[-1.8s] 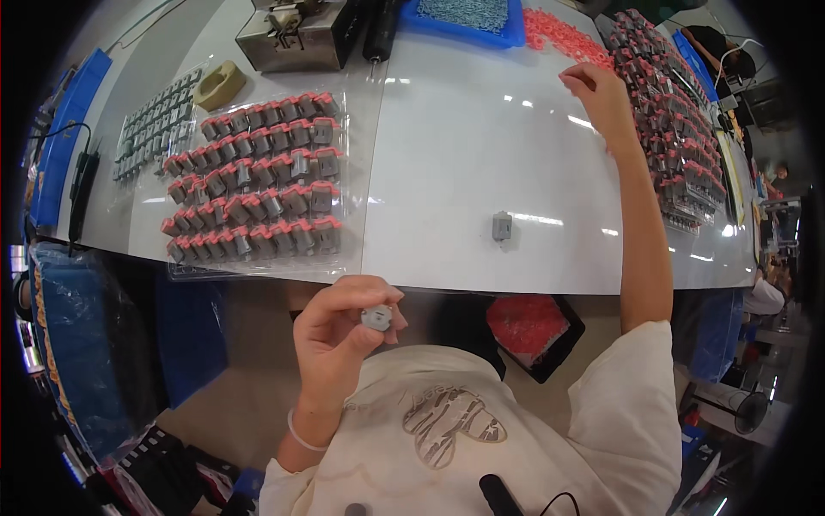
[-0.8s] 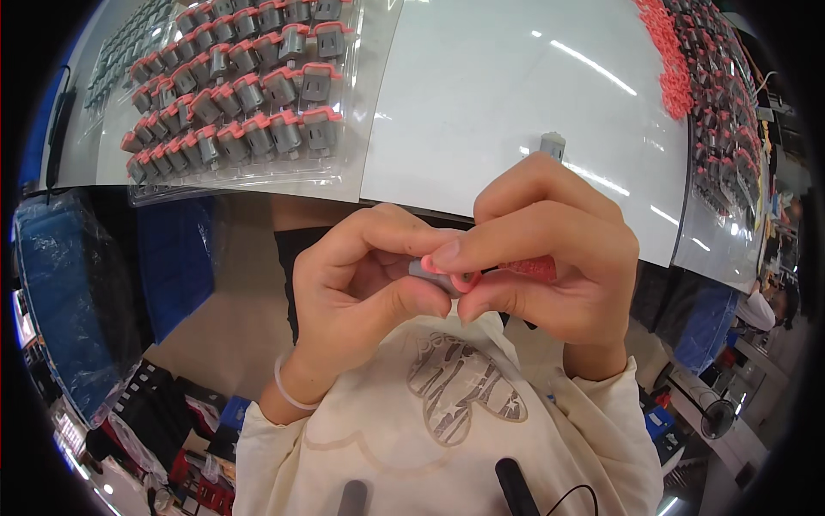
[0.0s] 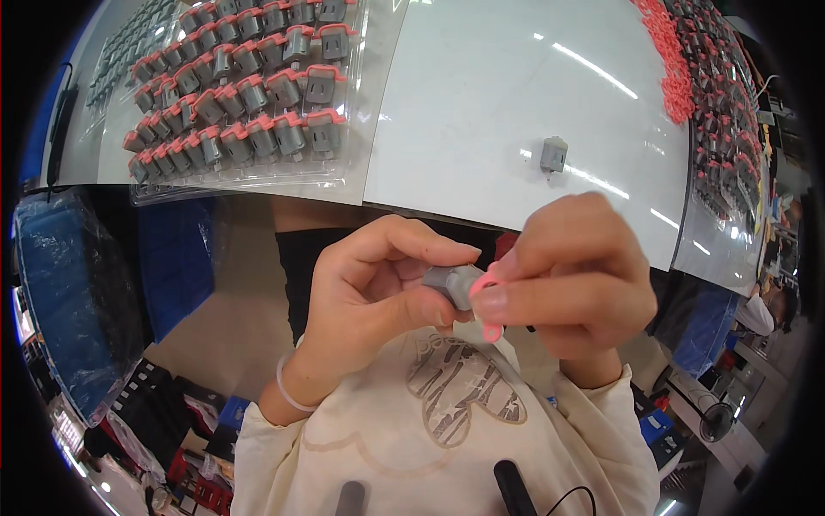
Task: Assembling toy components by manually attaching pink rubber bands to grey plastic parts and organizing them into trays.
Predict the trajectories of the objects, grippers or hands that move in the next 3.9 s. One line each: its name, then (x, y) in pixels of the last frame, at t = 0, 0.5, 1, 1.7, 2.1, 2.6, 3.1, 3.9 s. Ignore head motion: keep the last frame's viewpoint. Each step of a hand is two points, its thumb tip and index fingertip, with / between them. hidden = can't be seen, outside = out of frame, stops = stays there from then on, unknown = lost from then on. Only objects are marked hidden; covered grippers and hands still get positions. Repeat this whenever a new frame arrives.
small grey motor: (451, 284) (452, 277) (449, 288) (402, 256) (217, 92) hidden hidden hidden
pink plastic ring bracket: (487, 299) (470, 282) (468, 290) (424, 258) (220, 82) hidden hidden hidden
left hand: (446, 319)/(453, 249) (452, 306)/(463, 251) (470, 308)/(424, 280) (424, 282)/(354, 231) (245, 262)/(209, 222) (187, 270)/(168, 248) (192, 281)/(178, 267) (462, 204)/(462, 172)
right hand: (493, 283)/(485, 282) (483, 292)/(488, 290) (474, 317)/(477, 295) (428, 335)/(419, 255) (243, 92)/(197, 76) (182, 14)/(192, 2) (306, 1)/outside (502, 220)/(493, 180)

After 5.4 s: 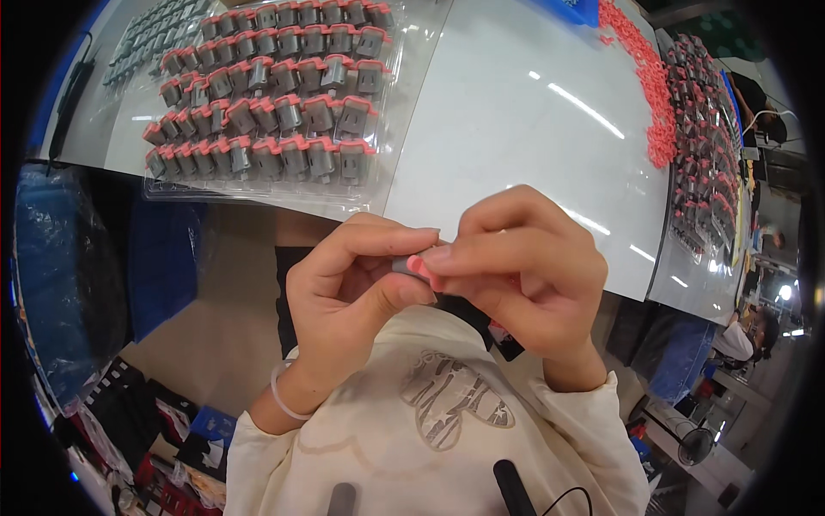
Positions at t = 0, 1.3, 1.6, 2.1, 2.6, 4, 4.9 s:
small grey motor: (405, 267) (201, 18) hidden hidden hidden hidden hidden
pink plastic ring bracket: (424, 268) (198, 9) hidden hidden hidden hidden hidden
clear tray of pink-capped motors: (268, 97) (268, 97) (268, 97) (268, 97) (272, 92) (308, 105) (719, 99)
left hand: (428, 294)/(422, 236) (180, 219)/(161, 186) (152, 222)/(143, 203) (150, 156)/(147, 140) (160, 87)/(178, 90) (176, 111)/(179, 109) unknown
right hand: (443, 288)/(446, 265) (204, 21)/(216, 6) (204, 25)/(224, 8) (214, 21)/(224, 6) (435, 98)/(435, 114) (409, 102)/(421, 55) unknown

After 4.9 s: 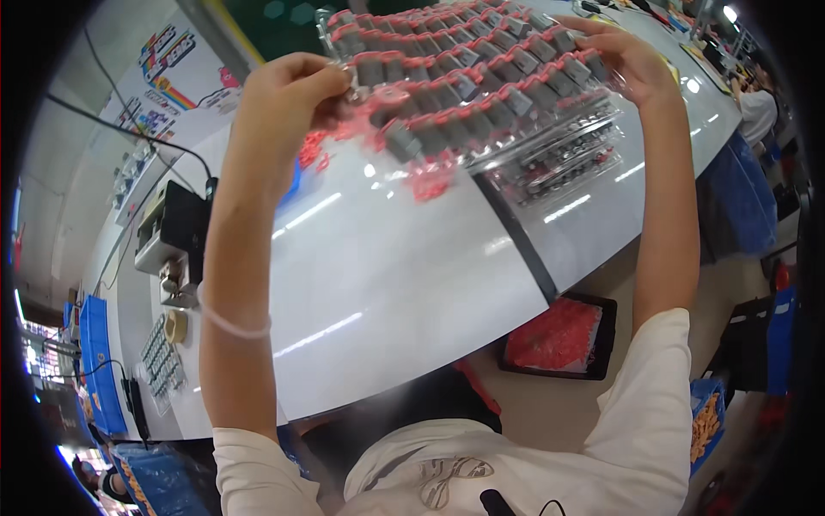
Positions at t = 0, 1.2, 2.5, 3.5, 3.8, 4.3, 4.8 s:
clear tray of pink-capped motors: (464, 80) (510, 82) stops
clear tray of grey motors: (162, 361) (162, 361) (190, 348) (286, 377) (354, 295) (400, 244) (400, 244)
small grey motor: hidden hidden (470, 303) (470, 303) (470, 303) (470, 303) (456, 338)
left hand: (340, 80)/(346, 85) (413, 186)/(404, 185) (172, 409)/(166, 405) (260, 457)/(247, 445) (316, 381)/(303, 366) (370, 312)/(346, 282) (469, 272)/(455, 246)
right hand: (578, 44)/(552, 27) (586, 56)/(582, 51) (238, 343)/(231, 345) (383, 358)/(375, 359) (467, 284)/(463, 282) (522, 227)/(512, 220) (493, 151)/(492, 146)

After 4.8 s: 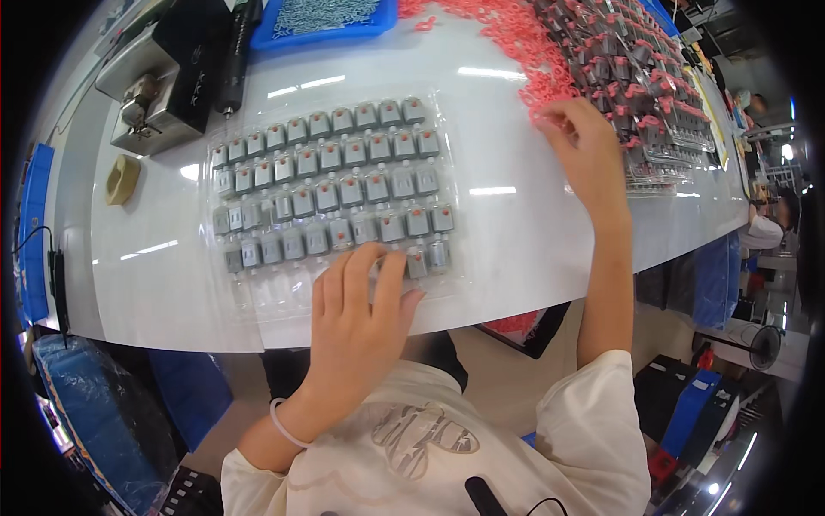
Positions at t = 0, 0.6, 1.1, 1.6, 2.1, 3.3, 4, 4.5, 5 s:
small grey motor: (402, 281) (357, 324) (328, 338) (319, 358) (320, 356) (323, 351) (337, 347) (374, 340) (380, 362)
pink plastic ring bracket: hidden (520, 111) (524, 110) (534, 134) (523, 153) (492, 219) (508, 215) (464, 291) (335, 386)
left hand: (407, 295)/(400, 256) (374, 349)/(366, 315) (313, 393)/(313, 343) (278, 403)/(287, 358) (289, 391)/(288, 354) (308, 394)/(309, 358) (313, 384)/(313, 353) (316, 389)/(317, 341) (334, 397)/(312, 350)
right hand: (549, 126)/(552, 118) (540, 128)/(534, 115) (535, 128)/(536, 109) (550, 140)/(544, 120) (532, 159)/(533, 147) (513, 218)/(511, 212) (514, 239)/(511, 222) (460, 300)/(460, 275) (343, 396)/(333, 379)

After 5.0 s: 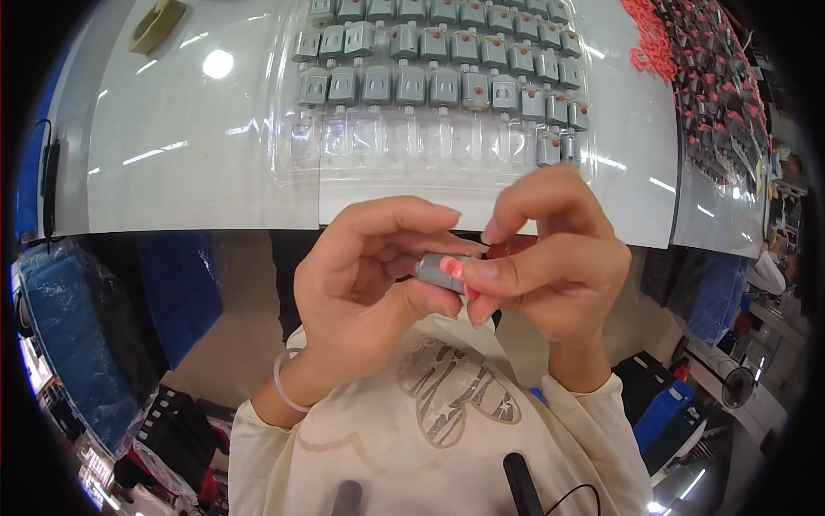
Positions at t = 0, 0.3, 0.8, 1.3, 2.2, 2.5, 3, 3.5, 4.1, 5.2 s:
small grey motor: (438, 271) (443, 289) (393, 258) (276, 177) (295, 134) stops
pink plastic ring bracket: (458, 273) (462, 288) (416, 265) (271, 175) (292, 117) stops
small grey motor: (548, 147) (548, 147) (548, 147) (548, 147) (548, 147) (541, 150) (526, 184) (474, 264) (442, 255) (435, 261)
pink plastic ring bracket: hidden hidden hidden hidden hidden hidden hidden (526, 269) (464, 247) (456, 260)
left hand: (452, 290)/(433, 214) (447, 287)/(448, 256) (411, 273)/(375, 224) (282, 187)/(266, 150) (466, 170)/(486, 125) (545, 191)/(542, 138) (524, 197)/(499, 144) (474, 289)/(478, 227) (445, 278)/(451, 218) (439, 279)/(435, 233)
right hand: (453, 292)/(467, 259) (449, 318)/(470, 285) (417, 312)/(434, 235) (456, 228)/(459, 188) (660, 129)/(658, 112) (663, 111)/(660, 95) (647, 92)/(649, 84) (542, 292)/(529, 273) (472, 260)/(479, 239) (461, 275)/(463, 234)

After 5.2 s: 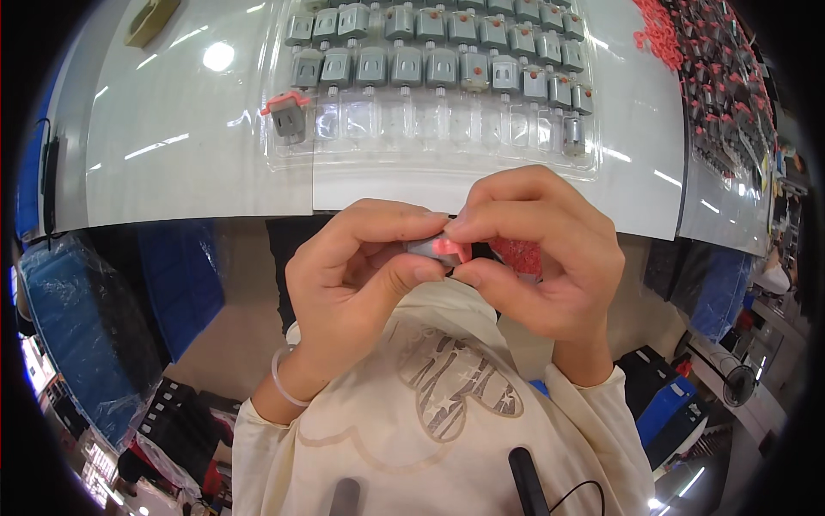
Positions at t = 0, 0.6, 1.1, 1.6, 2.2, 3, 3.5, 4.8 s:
small grey motor: (431, 249) (415, 283) (350, 160) (318, 121) stops
pink plastic ring bracket: (452, 248) (431, 292) (360, 146) (320, 104) stops
small grey motor: (574, 133) (574, 133) hidden hidden (551, 153) (414, 203) (406, 227) (453, 273)
pink plastic ring bracket: hidden hidden hidden hidden hidden hidden (631, 51) (466, 265)
left hand: (435, 268)/(431, 220) (433, 321)/(402, 229) (298, 215)/(269, 152) (287, 180)/(291, 152) (474, 216)/(486, 172) (417, 223)/(425, 176) (399, 234)/(411, 188) (457, 291)/(457, 242)
right hand: (459, 264)/(460, 221) (431, 325)/(447, 276) (363, 183)/(353, 124) (459, 126)/(450, 80) (565, 170)/(574, 147) (648, 45)/(644, 32) (633, 51)/(630, 34) (463, 311)/(463, 253)

